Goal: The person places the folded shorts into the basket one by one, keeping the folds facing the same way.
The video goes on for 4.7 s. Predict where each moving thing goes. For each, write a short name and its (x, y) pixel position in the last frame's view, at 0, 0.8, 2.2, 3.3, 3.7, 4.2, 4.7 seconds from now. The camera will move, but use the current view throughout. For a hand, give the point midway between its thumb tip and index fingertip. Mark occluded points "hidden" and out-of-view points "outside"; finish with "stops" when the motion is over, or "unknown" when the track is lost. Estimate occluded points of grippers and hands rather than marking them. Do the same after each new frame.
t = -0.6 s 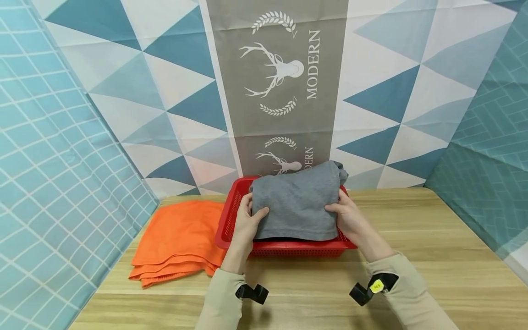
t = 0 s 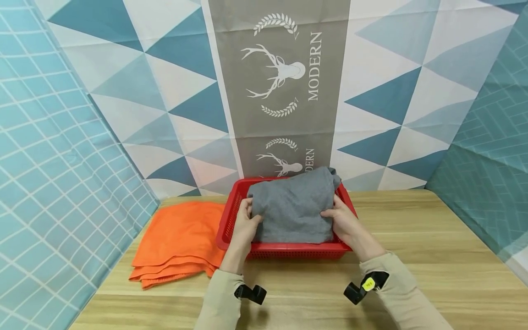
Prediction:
left hand: (255, 210) (253, 214) (265, 228) (260, 223) (254, 222) (246, 217) (238, 214)
right hand: (319, 201) (314, 206) (311, 221) (308, 220) (311, 223) (306, 225) (297, 226)

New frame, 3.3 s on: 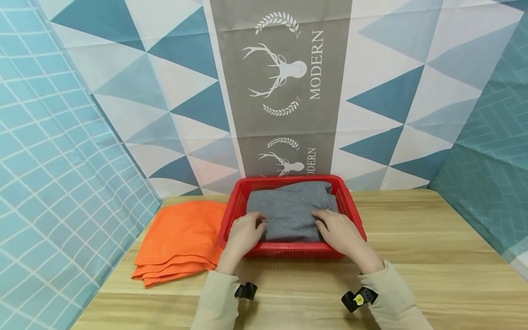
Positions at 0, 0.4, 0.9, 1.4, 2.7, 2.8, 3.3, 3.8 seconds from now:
left hand: (262, 223) (255, 221) (248, 216) (239, 214) (219, 211) (221, 212) (221, 217) (209, 219)
right hand: (310, 220) (313, 222) (307, 224) (299, 225) (272, 247) (269, 249) (252, 264) (234, 273)

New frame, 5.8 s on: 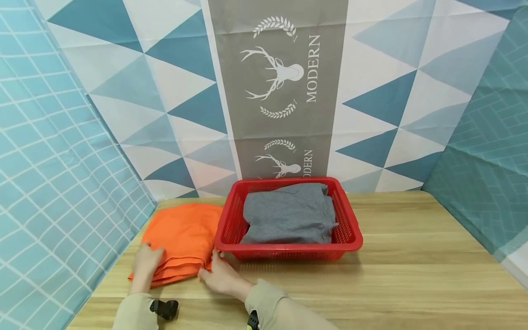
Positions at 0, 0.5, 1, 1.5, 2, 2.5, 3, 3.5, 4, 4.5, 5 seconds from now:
folded orange shorts: (182, 242) (183, 246) (184, 248) (186, 250) (186, 252) (185, 252) (178, 252) (172, 250) (169, 247) (172, 238) (179, 229)
right hand: (200, 261) (195, 266) (197, 262) (196, 262) (194, 263) (191, 263) (183, 257) (180, 251) (176, 247) (183, 238) (194, 227)

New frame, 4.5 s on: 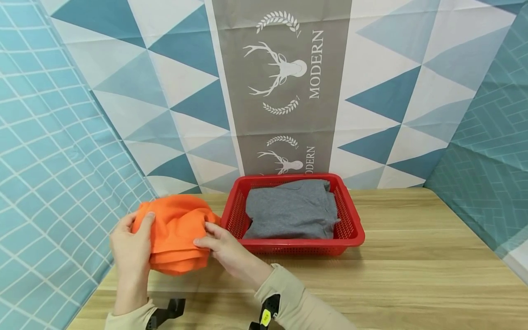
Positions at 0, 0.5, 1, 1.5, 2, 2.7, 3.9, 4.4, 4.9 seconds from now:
folded orange shorts: (176, 233) (183, 225) (186, 215) (197, 206) (216, 200) (242, 188) (284, 175) (286, 191) (290, 199)
left hand: (142, 212) (153, 206) (156, 197) (166, 191) (188, 185) (218, 173) (261, 169) (263, 187) (264, 198)
right hand: (187, 233) (198, 223) (202, 211) (212, 203) (230, 193) (252, 178) (289, 167) (296, 181) (308, 202)

